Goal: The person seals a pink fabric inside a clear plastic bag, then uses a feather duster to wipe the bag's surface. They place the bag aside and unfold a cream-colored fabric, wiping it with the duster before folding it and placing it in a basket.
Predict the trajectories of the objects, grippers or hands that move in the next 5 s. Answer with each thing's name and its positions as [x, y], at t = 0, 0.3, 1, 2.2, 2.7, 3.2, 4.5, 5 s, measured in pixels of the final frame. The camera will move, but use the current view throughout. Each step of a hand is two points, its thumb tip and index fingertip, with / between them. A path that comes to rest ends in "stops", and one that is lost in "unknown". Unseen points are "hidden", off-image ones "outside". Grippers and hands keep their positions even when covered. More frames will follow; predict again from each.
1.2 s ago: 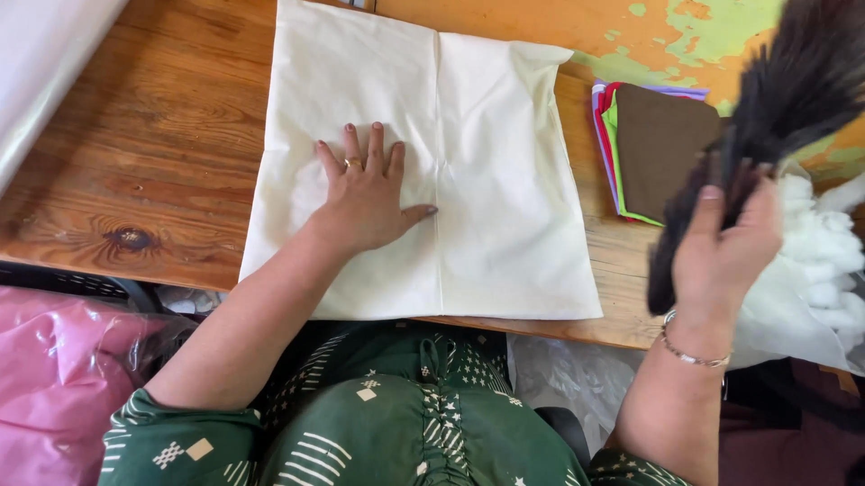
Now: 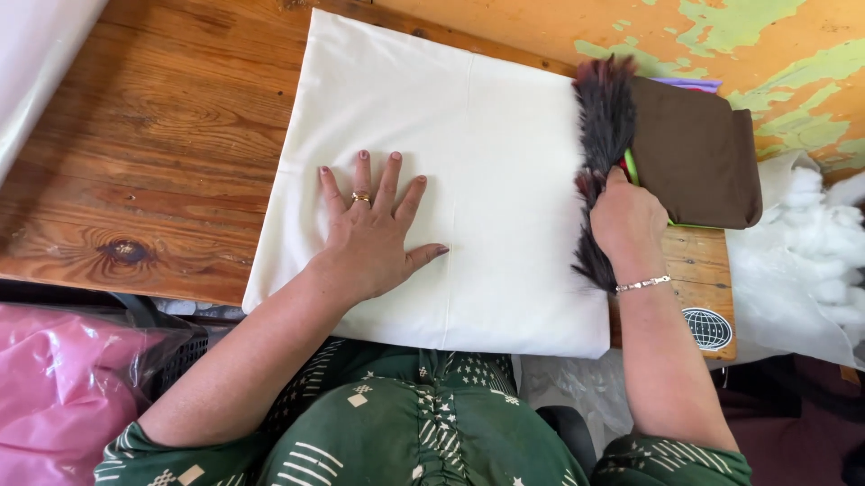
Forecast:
cream fabric cushion cover: [439, 189] [439, 189] [423, 207] [397, 164] [396, 145] [405, 147] [373, 138] [388, 142]
dark feather duster: [603, 162] [384, 194] [455, 121] [580, 184] [518, 185] [398, 235] [614, 163] [614, 163]
left hand: [442, 246]/[418, 184] [439, 253]/[412, 205] [424, 256]/[398, 191] [400, 131]/[367, 85] [380, 104]/[356, 72] [317, 54]/[353, 63] [452, 217]/[448, 217] [453, 217]/[448, 218]
right hand: [603, 191]/[613, 169] [456, 232]/[432, 190] [475, 148]/[476, 125] [580, 208]/[588, 184] [542, 231]/[537, 190] [472, 293]/[447, 248] [362, 291]/[394, 280] [366, 270]/[376, 269]

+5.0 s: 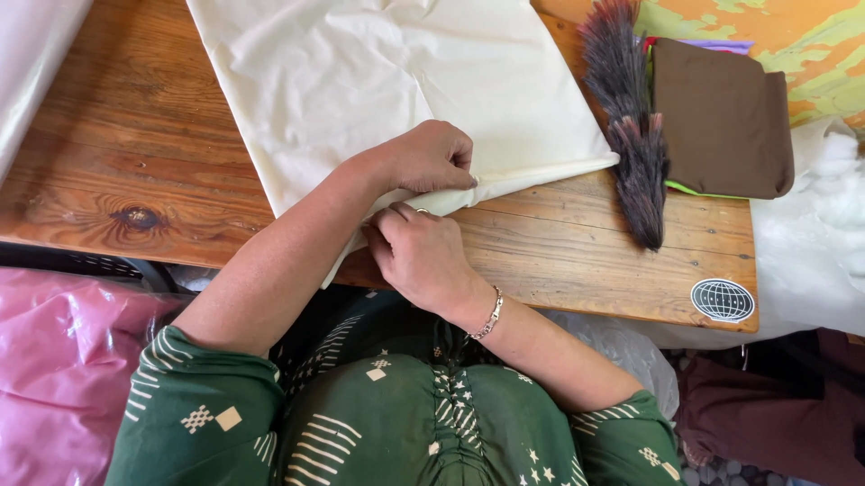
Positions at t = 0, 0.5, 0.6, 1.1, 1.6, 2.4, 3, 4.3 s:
cream fabric cushion cover: [392, 88] [413, 88] [413, 88] [400, 86] [419, 96] [423, 129] [403, 126] [445, 137]
left hand: [463, 181]/[457, 183] [375, 225]/[397, 194] [376, 216]/[392, 182] [321, 180]/[347, 172] [465, 224]/[454, 219] [429, 49]/[440, 67] [423, 132]/[421, 68] [432, 78]/[447, 91]
right hand: [374, 235]/[385, 235] [395, 206]/[396, 211] [400, 197]/[398, 203] [631, 159]/[632, 161] [512, 228]/[516, 215] [505, 251]/[522, 220] [540, 125]/[535, 114] [436, 192]/[458, 144]

